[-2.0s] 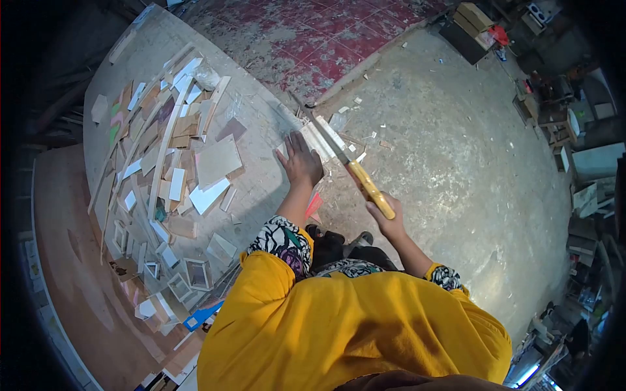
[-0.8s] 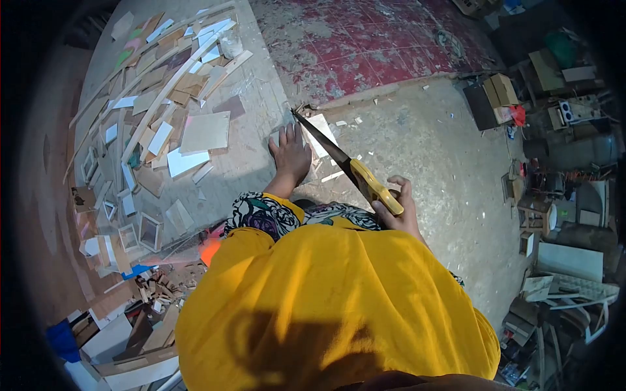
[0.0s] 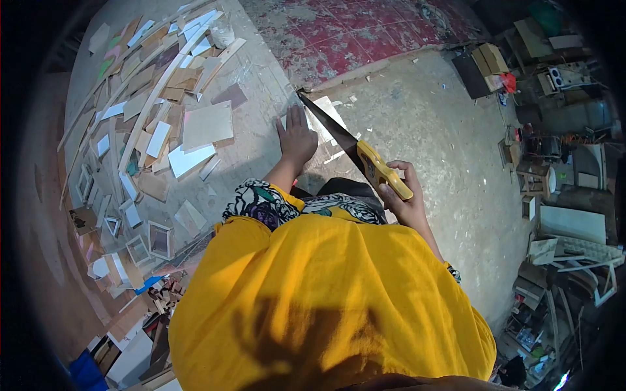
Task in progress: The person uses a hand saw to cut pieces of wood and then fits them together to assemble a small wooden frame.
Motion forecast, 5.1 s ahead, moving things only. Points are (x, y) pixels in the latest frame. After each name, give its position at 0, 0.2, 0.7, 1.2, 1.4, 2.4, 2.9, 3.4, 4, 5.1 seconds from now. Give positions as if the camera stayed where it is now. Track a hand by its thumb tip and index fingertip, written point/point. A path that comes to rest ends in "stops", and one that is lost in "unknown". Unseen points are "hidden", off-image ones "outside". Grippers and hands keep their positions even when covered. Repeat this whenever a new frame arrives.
hand saw with yellow handle: (354, 149) (350, 145) (348, 140) (344, 139) (350, 140) (346, 135) (345, 137) (342, 136) (345, 137) (331, 123)
right hand: (383, 187)/(392, 168) (379, 184)/(388, 163) (380, 180)/(387, 161) (376, 178)/(383, 160) (377, 179)/(385, 162) (375, 164)/(378, 172) (375, 178)/(379, 177) (371, 175)/(374, 174) (375, 175)/(377, 175) (353, 150)/(355, 153)

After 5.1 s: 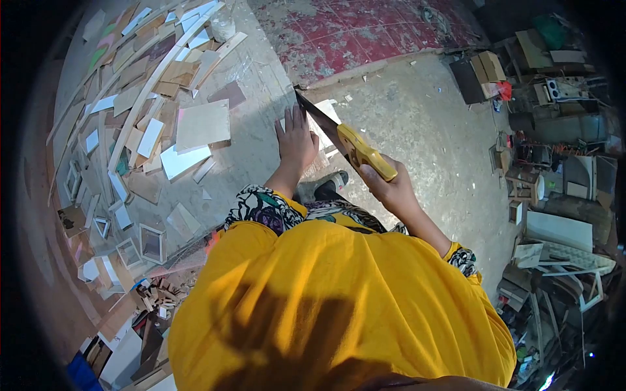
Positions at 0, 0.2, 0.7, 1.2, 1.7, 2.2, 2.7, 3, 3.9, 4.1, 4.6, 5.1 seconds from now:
hand saw with yellow handle: (338, 135) (327, 126) (323, 124) (337, 132) (323, 120) (328, 138) (348, 152) (338, 129) (345, 144) (329, 123) (350, 153) (332, 123)
right hand: (360, 166)/(361, 167) (346, 160)/(350, 158) (343, 158)/(347, 155) (360, 171)/(361, 164) (339, 154)/(342, 153) (342, 178)/(346, 177) (370, 192)/(371, 191) (360, 165)/(363, 164) (369, 177)/(373, 180) (347, 143)/(351, 148) (372, 191)/(375, 193) (347, 138)/(348, 142)

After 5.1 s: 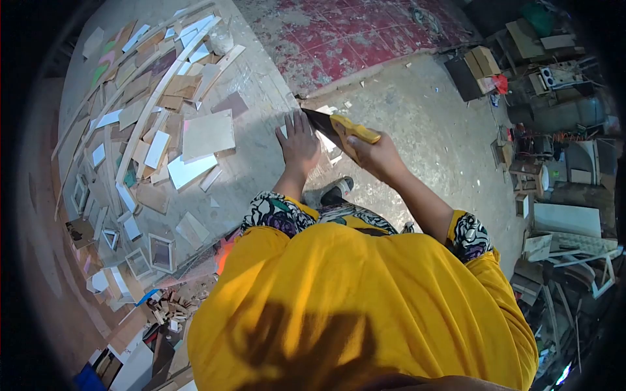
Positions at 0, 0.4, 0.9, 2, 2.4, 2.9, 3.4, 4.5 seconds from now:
hand saw with yellow handle: (333, 125) (337, 128) (336, 131) (341, 134) (337, 127) (330, 124) (331, 128) (345, 144)
right hand: (348, 138)/(349, 142) (355, 138)/(353, 141) (351, 153)/(350, 157) (362, 157)/(362, 161) (356, 141)/(356, 150) (342, 136)/(343, 141) (345, 146)/(345, 150) (363, 171)/(363, 171)

